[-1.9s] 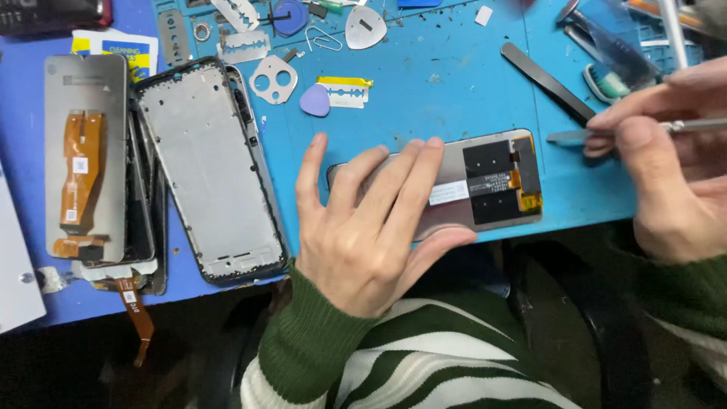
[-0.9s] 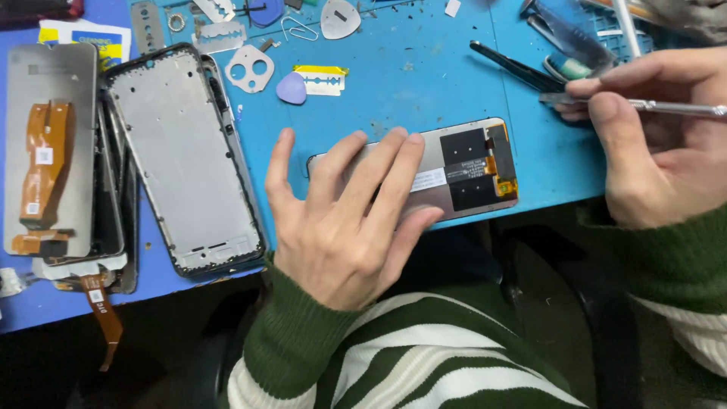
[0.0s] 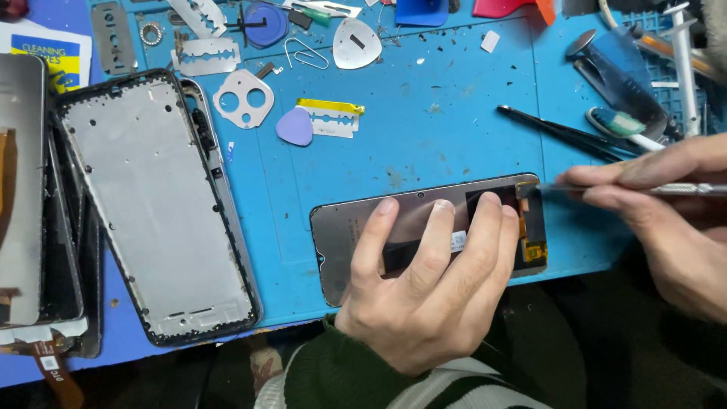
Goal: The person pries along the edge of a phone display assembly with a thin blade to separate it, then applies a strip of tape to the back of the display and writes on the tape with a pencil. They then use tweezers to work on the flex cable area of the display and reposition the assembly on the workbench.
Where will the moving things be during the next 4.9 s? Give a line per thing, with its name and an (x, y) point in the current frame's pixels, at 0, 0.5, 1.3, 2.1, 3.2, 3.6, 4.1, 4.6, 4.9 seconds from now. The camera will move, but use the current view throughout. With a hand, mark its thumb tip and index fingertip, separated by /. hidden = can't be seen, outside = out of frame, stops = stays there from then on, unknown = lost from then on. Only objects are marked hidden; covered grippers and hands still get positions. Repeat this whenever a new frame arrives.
thin metal pry blade tool: (659, 189) (640, 169) (632, 173) (628, 177) (643, 173) (639, 185) (623, 181) (616, 184) (615, 184)
left hand: (509, 237)/(506, 212) (499, 227)/(500, 210) (501, 230)/(498, 215) (497, 238)/(498, 217) (499, 237)/(499, 220) (503, 238)/(498, 220) (498, 248)/(497, 222) (489, 243)/(491, 223) (494, 248)/(492, 222)
right hand: (596, 181)/(615, 177) (572, 166)/(581, 185) (571, 170)/(589, 176) (555, 175)/(564, 187) (569, 161)/(559, 170) (555, 172)/(567, 196) (548, 166)/(572, 185) (542, 176)/(584, 176) (538, 168)/(562, 186)

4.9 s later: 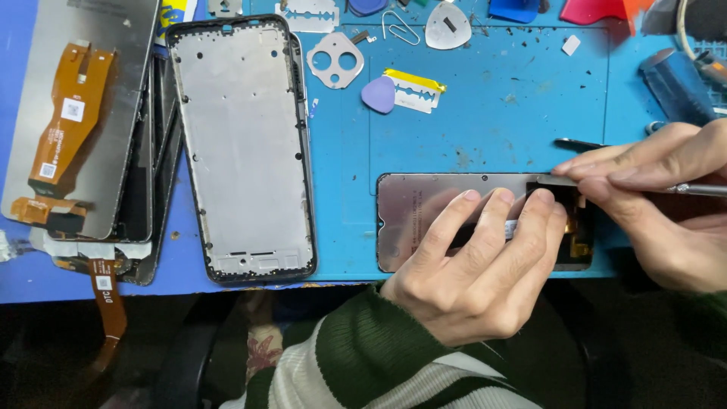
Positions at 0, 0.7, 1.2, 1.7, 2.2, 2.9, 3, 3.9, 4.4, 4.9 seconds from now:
thin metal pry blade tool: (665, 187) (666, 188) (651, 187) (620, 191) (616, 198) (622, 196) (622, 195) (613, 192) (619, 193) (623, 192)
left hand: (557, 227)/(554, 204) (557, 223)/(554, 204) (500, 251)/(517, 207) (492, 231)/(498, 212) (492, 236)/(504, 209) (500, 231)/(507, 212) (498, 232)/(505, 213) (495, 236)/(506, 212) (502, 231)/(505, 212) (498, 227)/(503, 211)
right hand: (589, 167)/(610, 187) (590, 166)/(600, 188) (553, 176)/(581, 179) (534, 173)/(537, 181) (535, 181)/(559, 197) (541, 176)/(539, 181) (540, 171)/(547, 191) (535, 171)/(538, 189) (533, 172)/(526, 179) (538, 168)/(547, 195)

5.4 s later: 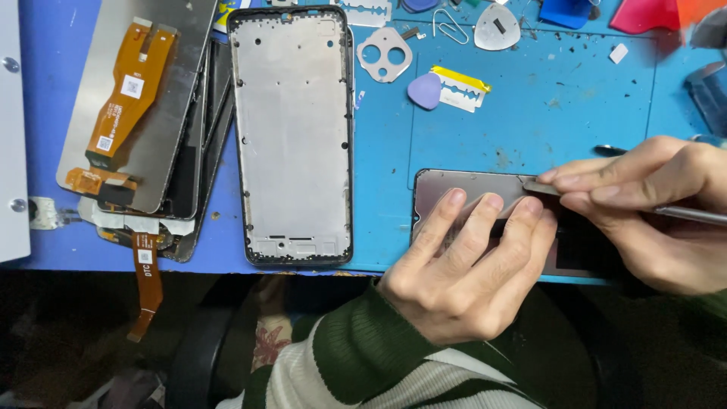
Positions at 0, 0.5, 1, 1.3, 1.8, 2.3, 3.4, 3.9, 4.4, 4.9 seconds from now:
thin metal pry blade tool: (659, 209) (656, 211) (657, 208) (655, 203) (652, 207) (652, 211) (644, 203) (653, 202) (648, 211) (657, 207)
right hand: (572, 188)/(588, 212) (574, 186)/(573, 202) (569, 185)/(581, 207) (561, 181)/(591, 208) (567, 182)/(588, 205) (570, 191)/(593, 201) (564, 186)/(573, 196) (565, 180)/(589, 194) (565, 184)/(560, 197) (569, 180)/(569, 192)

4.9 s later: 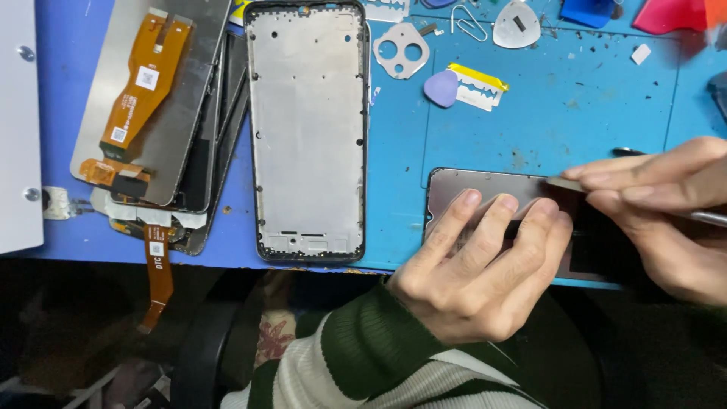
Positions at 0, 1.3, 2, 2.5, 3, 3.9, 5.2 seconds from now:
thin metal pry blade tool: (676, 211) hidden (633, 191) (619, 200) (627, 210) (629, 214) (589, 201)
left hand: (556, 232)/(560, 215) (549, 254)/(559, 231) (510, 251)/(522, 225) (502, 252)/(516, 221) (504, 258)/(521, 223) (508, 264)/(526, 224) (484, 256)/(511, 227)

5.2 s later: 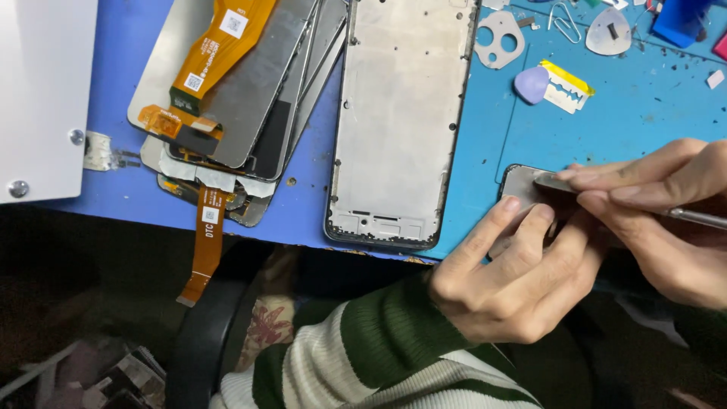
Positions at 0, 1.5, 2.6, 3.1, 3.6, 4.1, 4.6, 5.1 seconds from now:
thin metal pry blade tool: (665, 210) (661, 219) (662, 216) (662, 216) (644, 223) (638, 226) (641, 225) (640, 231)
left hand: (582, 251)/(600, 226) (584, 259)/(603, 230) (583, 260)/(595, 240) (587, 264)/(598, 243) (591, 268)/(600, 249) (589, 265)/(601, 246) stops
right hand: (583, 181)/(587, 201) (584, 191)/(577, 203) (580, 180)/(581, 206) (586, 182)/(583, 201) (575, 183)/(564, 201) (570, 200)/(587, 202) (564, 201)/(553, 204) (565, 206)/(549, 199)

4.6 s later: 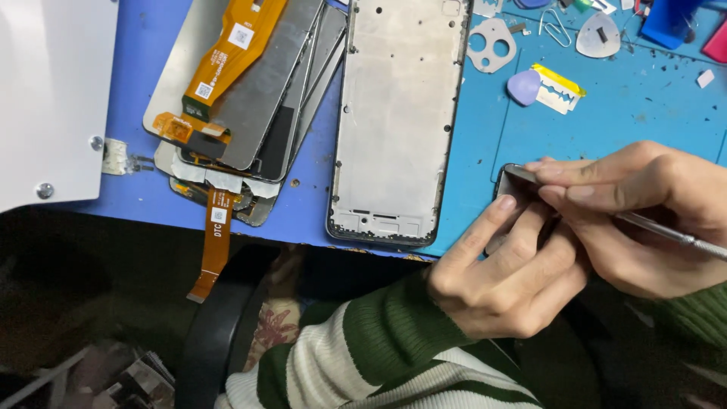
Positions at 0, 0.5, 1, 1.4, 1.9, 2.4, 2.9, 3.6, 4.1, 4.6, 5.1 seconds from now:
thin metal pry blade tool: (627, 217) (626, 222) (620, 227) (636, 211) (605, 150) (564, 151) (548, 142) (713, 117) outside outside hidden
left hand: (573, 250)/(586, 234) (575, 247)/(584, 234) (573, 252)/(582, 240) (577, 255)/(593, 229) (578, 268)/(604, 230) (573, 268)/(598, 227) (573, 262)/(573, 253) (593, 247)/(599, 230) (607, 246)/(625, 241) (692, 317)/(684, 209) (672, 322)/(656, 201)
right hand: (554, 196)/(544, 200) (555, 201)/(540, 194) (550, 214)/(527, 201) (571, 174)/(576, 190) (533, 179)/(525, 131) (520, 147)/(522, 160) (547, 147)/(547, 137) (657, 140)/(666, 128) unknown

